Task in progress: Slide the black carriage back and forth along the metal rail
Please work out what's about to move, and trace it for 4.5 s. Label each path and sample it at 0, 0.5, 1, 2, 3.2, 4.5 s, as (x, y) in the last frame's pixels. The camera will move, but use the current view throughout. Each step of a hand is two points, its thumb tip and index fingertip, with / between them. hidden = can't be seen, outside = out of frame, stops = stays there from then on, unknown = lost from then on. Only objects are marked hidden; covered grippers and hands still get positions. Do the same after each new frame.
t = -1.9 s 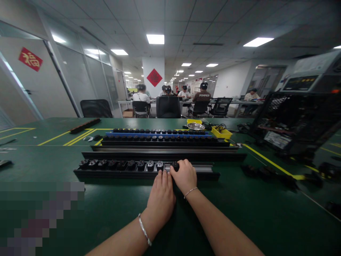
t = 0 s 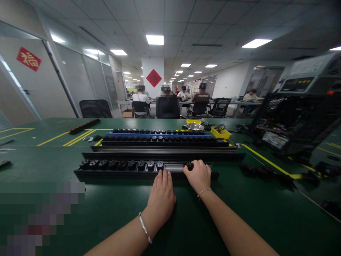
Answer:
black carriage block: (190, 166) (191, 166) (193, 167) (198, 166) (206, 166) (208, 166)
right hand: (187, 166)/(190, 167) (189, 166)/(192, 167) (190, 166)/(193, 167) (196, 166)/(198, 168) (202, 166)/(204, 167) (205, 166)/(207, 169)

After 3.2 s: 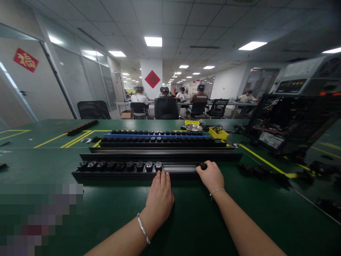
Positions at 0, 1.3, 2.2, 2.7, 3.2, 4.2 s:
black carriage block: (204, 166) (206, 166) (209, 165) (211, 165) (212, 165) (235, 171)
right hand: (200, 166)/(202, 168) (203, 166)/(204, 169) (205, 165)/(207, 166) (206, 165)/(209, 166) (207, 165)/(210, 167) (228, 170)/(235, 171)

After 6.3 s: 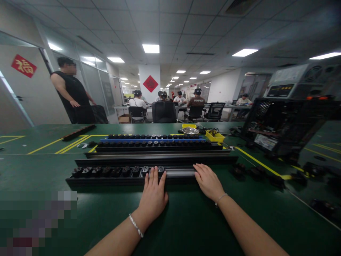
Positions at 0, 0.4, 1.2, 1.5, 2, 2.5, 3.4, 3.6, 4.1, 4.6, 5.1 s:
black carriage block: (161, 169) (163, 169) (166, 170) (168, 170) (171, 170) (175, 170) (180, 170) (181, 170) (184, 170) (187, 171) (190, 170)
right hand: (196, 172)/(194, 166) (196, 172)/(194, 166) (196, 172)/(193, 166) (192, 172)/(189, 165) (173, 171)/(175, 165) (172, 172)/(174, 167) (177, 171)/(177, 167) (178, 171)/(178, 167) (181, 171)/(181, 167) (184, 171)/(184, 169) (188, 170)/(188, 171)

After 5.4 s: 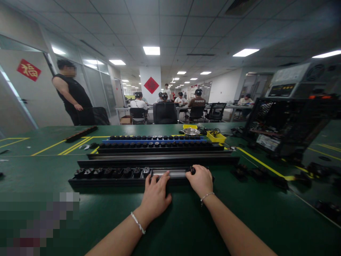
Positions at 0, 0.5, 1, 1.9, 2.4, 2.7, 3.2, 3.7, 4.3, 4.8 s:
black carriage block: (193, 171) (195, 170) (197, 170) (202, 170) (205, 169) (207, 169) (209, 169) (225, 170) (236, 170) (238, 171)
left hand: (168, 194)/(171, 176) (168, 194)/(171, 176) (168, 193)/(171, 176) (167, 194)/(170, 176) (167, 194)/(170, 177) (168, 193)/(170, 176) (168, 193)/(171, 176) (167, 193)/(171, 175) (166, 193)/(170, 178) (162, 181)/(156, 168)
right hand: (190, 171)/(191, 170) (193, 172)/(192, 171) (195, 172)/(195, 170) (199, 171)/(199, 170) (203, 170)/(202, 170) (203, 171)/(203, 172) (205, 170)/(206, 169) (220, 170)/(222, 169) (234, 173)/(238, 167) (208, 166)/(205, 159)

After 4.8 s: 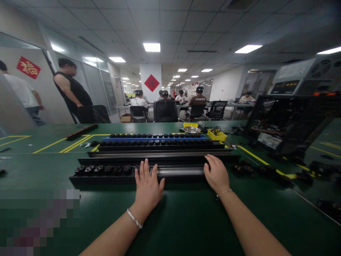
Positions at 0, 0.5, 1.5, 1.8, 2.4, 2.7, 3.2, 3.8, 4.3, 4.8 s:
black carriage block: (147, 169) (147, 169) (153, 169) (155, 169) (160, 169) (162, 169) (165, 169) (169, 169) (171, 169) (173, 169)
left hand: (163, 178)/(157, 166) (160, 182)/(151, 168) (162, 184)/(159, 170) (163, 184)/(159, 170) (162, 186)/(161, 175) (161, 186)/(161, 173) (160, 188)/(163, 172) (162, 190)/(166, 172) (163, 189)/(168, 173) (165, 190)/(171, 173)
right hand: (208, 164)/(206, 157) (200, 168)/(196, 164) (200, 168)/(196, 164) (201, 168)/(197, 164) (200, 168)/(197, 164) (200, 168)/(197, 164) (200, 168)/(197, 164) (200, 168)/(196, 164) (200, 168)/(195, 164) (180, 169)/(178, 165)

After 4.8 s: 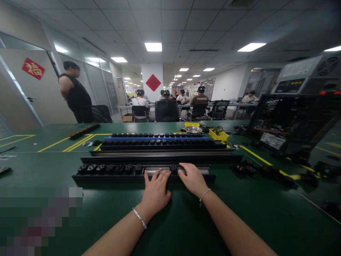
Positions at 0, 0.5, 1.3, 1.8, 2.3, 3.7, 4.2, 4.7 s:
black carriage block: (174, 169) (177, 169) (182, 169) (189, 168) (193, 167) (206, 166) (212, 166) (223, 165)
right hand: (181, 169)/(179, 164) (176, 171)/(177, 166) (181, 170)/(181, 167) (187, 170)/(187, 168) (191, 169)/(191, 167) (204, 168)/(205, 165) (208, 167)/(210, 165) (219, 166)/(222, 165)

